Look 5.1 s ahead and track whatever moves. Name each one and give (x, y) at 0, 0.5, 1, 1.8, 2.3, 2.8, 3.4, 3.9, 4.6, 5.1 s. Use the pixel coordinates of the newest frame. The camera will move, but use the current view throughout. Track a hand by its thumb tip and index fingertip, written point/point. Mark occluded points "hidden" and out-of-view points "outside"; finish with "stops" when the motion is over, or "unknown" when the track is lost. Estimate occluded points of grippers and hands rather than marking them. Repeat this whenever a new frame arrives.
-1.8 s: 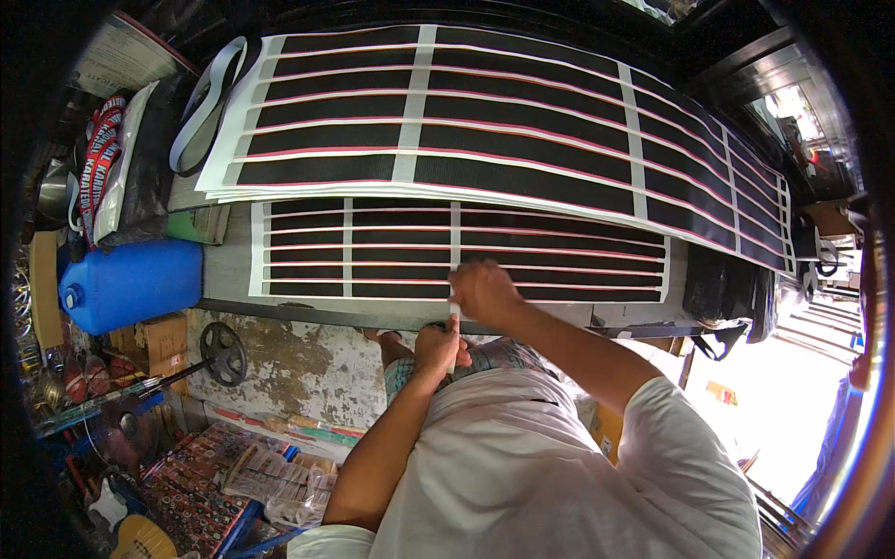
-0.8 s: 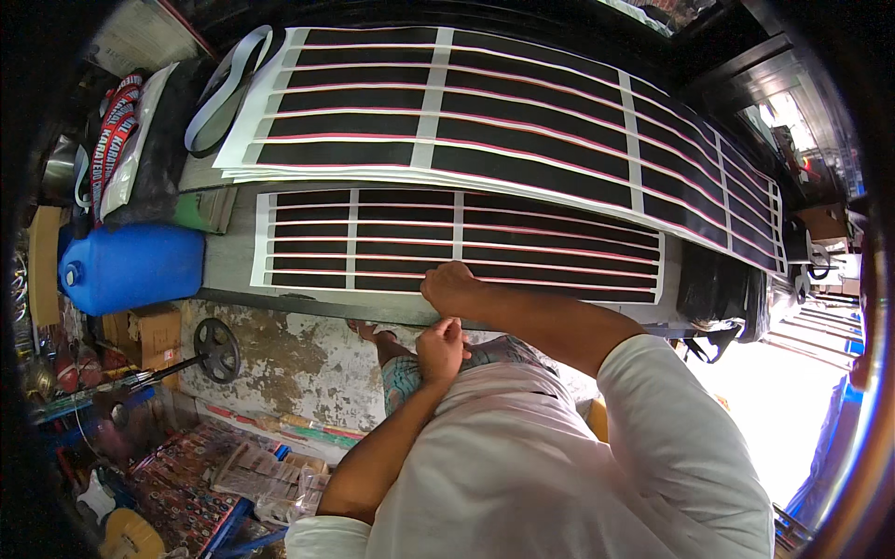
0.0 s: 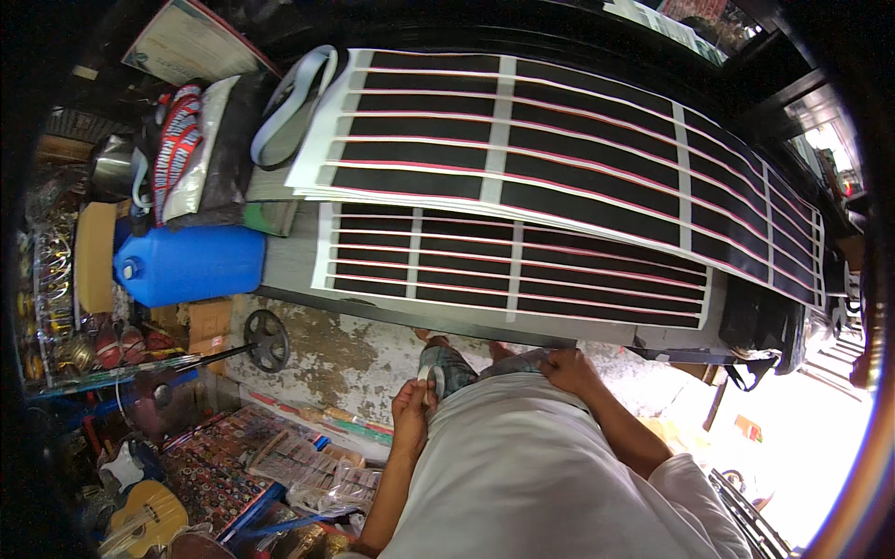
roll of white masking tape: (427, 383) (273, 281) (283, 271) stops
left hand: (420, 379)/(430, 383) (291, 283)/(289, 283) (301, 275)/(292, 266) (490, 309)/(491, 290) (494, 309)/(496, 295) (493, 308)/(495, 295) (492, 303)/(497, 296) (493, 302)/(498, 294) (431, 319)/(419, 290) (444, 333)/(434, 298)
right hand: (532, 366)/(546, 370) (534, 367)/(541, 375) (525, 418)/(531, 422) (537, 313)/(529, 300) (528, 312)/(520, 296) (528, 311)/(522, 300) (526, 306)/(519, 298) (528, 305)/(519, 297) (551, 321)/(546, 310) (551, 323)/(548, 312)

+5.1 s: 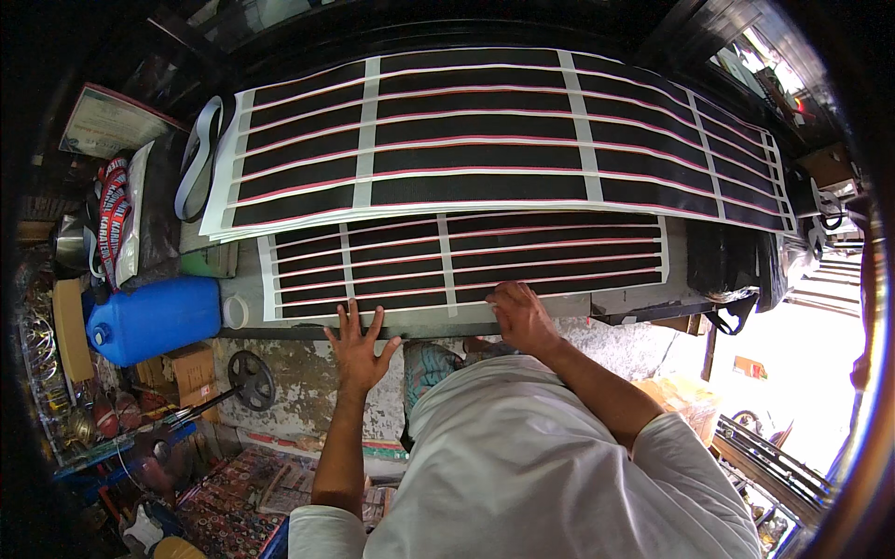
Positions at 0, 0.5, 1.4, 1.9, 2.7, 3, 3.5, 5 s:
left hand: (397, 340)/(380, 308) (440, 346)/(420, 305) (429, 303)/(426, 292) (445, 303)/(441, 290) (436, 303)/(437, 293) (436, 307)/(439, 294) (454, 306)/(455, 285) (387, 316)/(368, 286)
right hand: (499, 309)/(492, 299) (497, 310)/(490, 301) (483, 312)/(474, 299) (475, 328)/(470, 303) (474, 334)/(469, 298) (481, 327)/(465, 297) (484, 333)/(467, 299) (488, 310)/(483, 295)

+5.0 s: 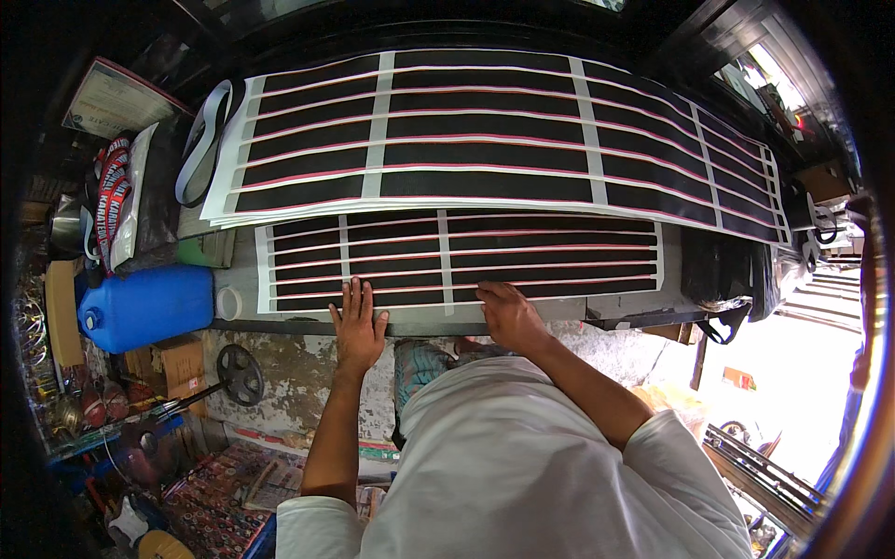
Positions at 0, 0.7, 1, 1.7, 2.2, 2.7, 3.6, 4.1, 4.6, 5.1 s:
left hand: (382, 313)/(364, 282) (428, 316)/(406, 279) (448, 317)/(430, 279) (431, 283)/(432, 274) (434, 284)/(435, 274) (434, 285)/(435, 278) (434, 283)/(435, 276) (435, 283)/(438, 277) (429, 285)/(431, 274) (438, 289)/(441, 278)
right hand: (484, 310)/(479, 295) (492, 304)/(487, 290) (489, 304)/(484, 290) (465, 283)/(455, 272) (466, 285)/(457, 275) (466, 285)/(458, 276) (462, 279)/(456, 273) (462, 279)/(456, 275) (468, 291)/(456, 281) (476, 313)/(464, 286)

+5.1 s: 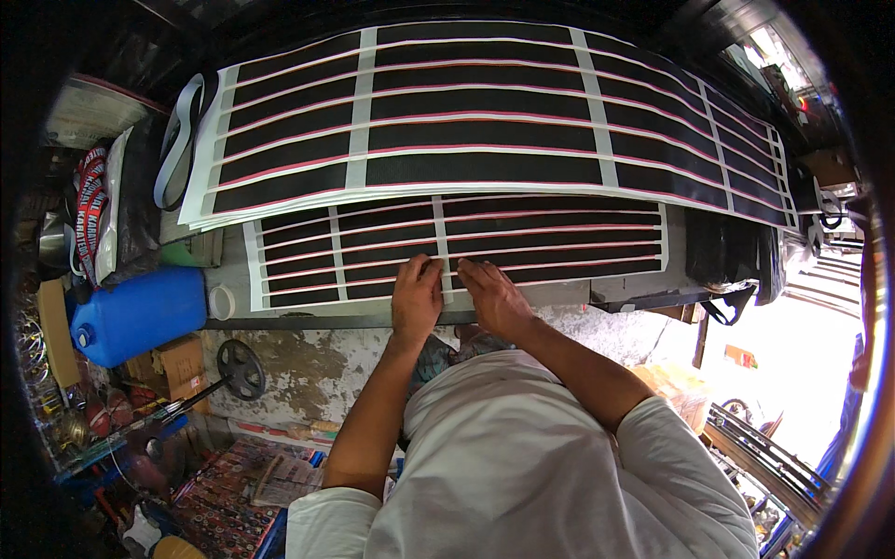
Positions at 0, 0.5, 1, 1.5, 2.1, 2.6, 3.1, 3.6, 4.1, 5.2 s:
left hand: (436, 276)/(439, 264) (444, 276)/(449, 258) (437, 267)/(440, 252) (354, 288)/(340, 261) (401, 295)/(383, 260) (417, 279)/(401, 249) (353, 277)/(341, 256) (355, 277)/(341, 255) (353, 278)/(343, 256) (383, 285)/(369, 257)
right hand: (477, 299)/(463, 271) (476, 295)/(460, 272) (474, 295)/(459, 271) (496, 295)/(484, 269) (500, 289)/(488, 267) (495, 282)/(487, 265) (468, 251)/(465, 235) (459, 247)/(469, 234) stops

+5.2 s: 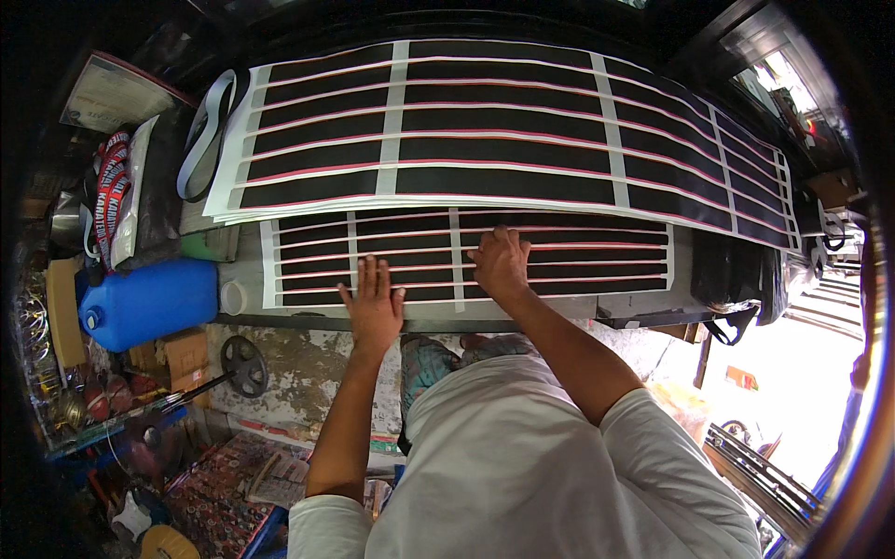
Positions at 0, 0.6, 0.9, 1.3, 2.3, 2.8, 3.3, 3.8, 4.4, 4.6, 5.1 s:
left hand: (395, 286)/(383, 259) (429, 289)/(435, 255) (439, 287)/(440, 255) (450, 286)/(442, 255) (446, 261)/(449, 244) (441, 255)/(442, 248) (443, 255)/(445, 249) (452, 264)/(454, 241) (448, 262)/(450, 242) (415, 254)/(410, 236) (386, 277)/(376, 246)
right hand: (474, 252)/(483, 246) (473, 250)/(482, 241) (473, 249)/(483, 240) (484, 256)/(482, 243) (486, 281)/(473, 257) (480, 278)/(470, 249) (480, 277)/(468, 247) (487, 282)/(476, 253) stops

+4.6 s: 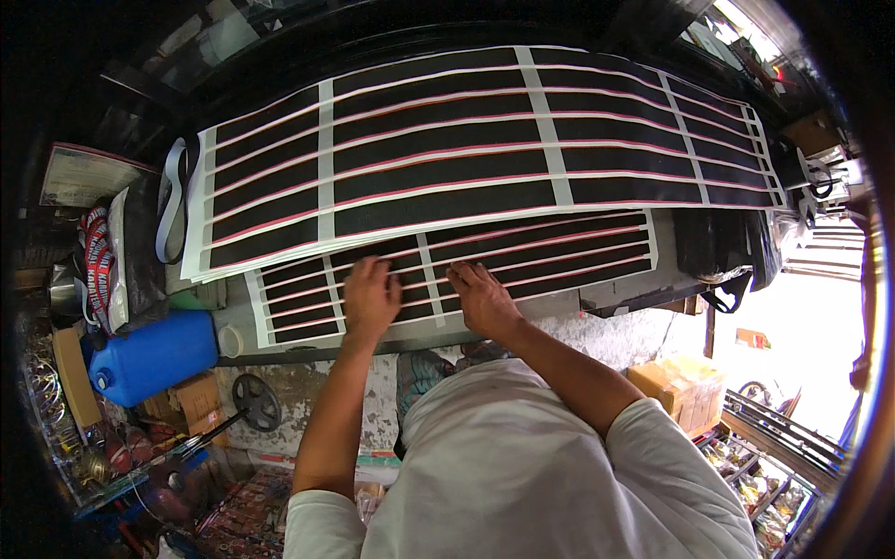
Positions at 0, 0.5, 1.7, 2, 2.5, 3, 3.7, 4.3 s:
left hand: (392, 280)/(385, 263) (370, 305)/(355, 277) (344, 298)/(332, 279) stops
right hand: (470, 299)/(451, 271) (471, 297)/(455, 271) (456, 249)/(460, 235) stops

